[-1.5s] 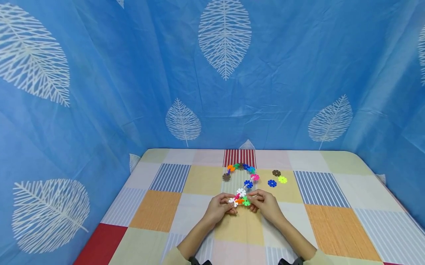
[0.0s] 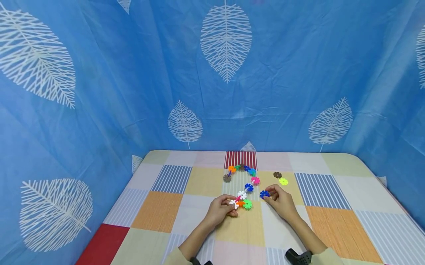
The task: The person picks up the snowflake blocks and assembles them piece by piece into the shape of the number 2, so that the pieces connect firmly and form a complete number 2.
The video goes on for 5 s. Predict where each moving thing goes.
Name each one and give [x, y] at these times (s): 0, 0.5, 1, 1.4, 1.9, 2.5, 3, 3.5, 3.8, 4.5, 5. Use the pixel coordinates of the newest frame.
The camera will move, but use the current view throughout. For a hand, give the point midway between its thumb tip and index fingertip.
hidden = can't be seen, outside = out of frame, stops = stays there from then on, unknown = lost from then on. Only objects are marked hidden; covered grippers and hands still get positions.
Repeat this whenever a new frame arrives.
blue snowflake block: [264, 194] [254, 199] [255, 198] [254, 200] stops
yellow snowflake block: [284, 181] [284, 181] [284, 181] [284, 181] [284, 181] [283, 181] [279, 184] [264, 194] [261, 198] [260, 201] [259, 202]
right hand: [266, 195] [257, 201] [257, 201] [256, 203] [256, 200] [287, 182] [281, 185] [265, 194] [263, 199] [261, 201] [264, 192]

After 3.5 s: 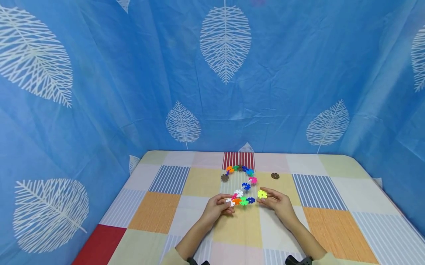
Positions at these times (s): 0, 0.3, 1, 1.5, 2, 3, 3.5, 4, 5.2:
multicolored snowflake block chain: [242, 186] [242, 186] [243, 187] [243, 187] [242, 189] [242, 186] [243, 186] [242, 187] [251, 184]
yellow snowflake block: [262, 194] [260, 198] [258, 201] [257, 203] [257, 206] [254, 200] [255, 200] [255, 203] [263, 200]
brown snowflake block: [275, 175] [275, 175] [275, 175] [275, 175] [275, 176] [264, 197] [262, 200] [262, 202] [270, 199]
left hand: [233, 201] [234, 200] [235, 202] [234, 202] [234, 204] [230, 201] [231, 200] [232, 203] [241, 197]
right hand: [263, 195] [261, 200] [259, 202] [262, 193] [279, 178] [267, 198] [266, 201] [265, 205] [271, 202]

